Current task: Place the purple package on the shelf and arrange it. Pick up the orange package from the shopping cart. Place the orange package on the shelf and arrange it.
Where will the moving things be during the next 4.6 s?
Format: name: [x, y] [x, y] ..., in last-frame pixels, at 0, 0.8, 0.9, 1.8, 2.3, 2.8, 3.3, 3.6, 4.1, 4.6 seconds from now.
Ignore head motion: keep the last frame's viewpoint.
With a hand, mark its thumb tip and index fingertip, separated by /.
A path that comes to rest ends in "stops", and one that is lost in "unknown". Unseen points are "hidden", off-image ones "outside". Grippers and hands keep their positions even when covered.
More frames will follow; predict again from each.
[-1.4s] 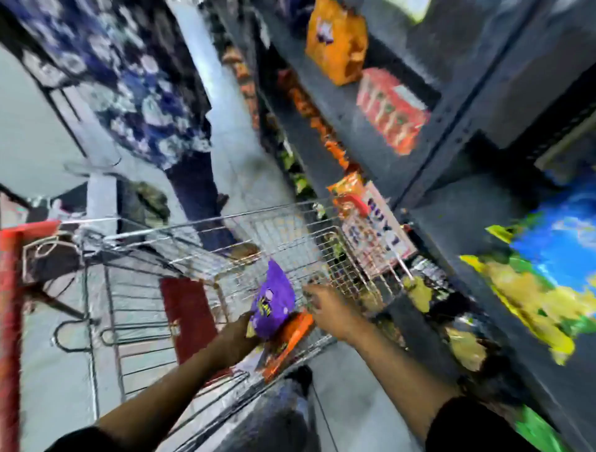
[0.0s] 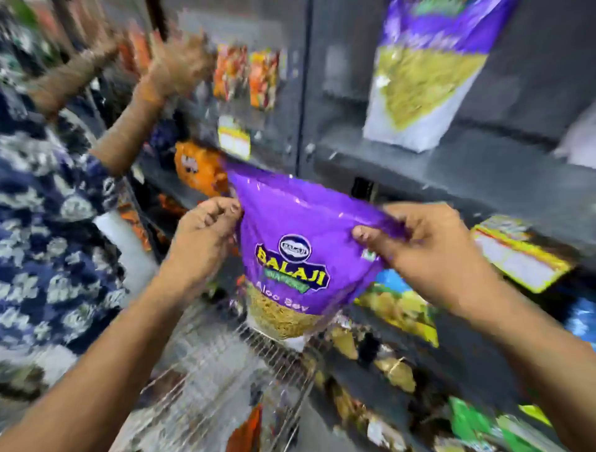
purple Balaji Aloo Sev package: [293, 261] outside outside outside hidden hidden hidden outside stops
orange Balaji Tikha Mitha Mix package: [246, 432] [246, 432] [246, 432] [246, 432] [246, 432] outside [232, 406] [288, 330] outside outside
left hand: [240, 211]/[251, 215] outside outside [551, 84]/[567, 94] [245, 337]/[254, 337] outside [187, 414]/[198, 415] [256, 283]/[244, 292] outside outside
right hand: [350, 228]/[358, 247] outside outside outside [298, 342]/[285, 336] [262, 421]/[249, 431] [264, 383]/[257, 384] [338, 295]/[348, 300] unknown

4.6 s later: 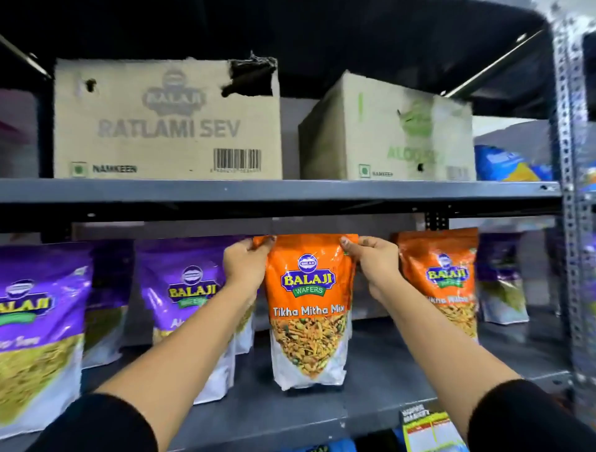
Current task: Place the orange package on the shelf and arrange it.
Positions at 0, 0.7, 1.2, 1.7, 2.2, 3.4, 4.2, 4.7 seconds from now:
purple Balaji Aloo Sev package: [189, 312] [189, 312] [189, 312] [205, 316] [216, 314] stops
orange Balaji Tikha Mitha Mix package: [308, 310] [317, 309] [333, 307] stops
left hand: [272, 234]/[270, 245] [297, 328]/[299, 320] [285, 331]/[275, 320] [163, 349]/[193, 346] [32, 378]/[17, 367] [81, 380]/[90, 349] [280, 339]/[267, 324] [205, 357]/[173, 346]
right hand: [340, 239]/[342, 245] [349, 329]/[335, 325] [369, 325]/[371, 314] [226, 350]/[226, 332] [236, 353]/[230, 342] [247, 357]/[242, 348] [356, 339]/[363, 324] [235, 373]/[260, 332]

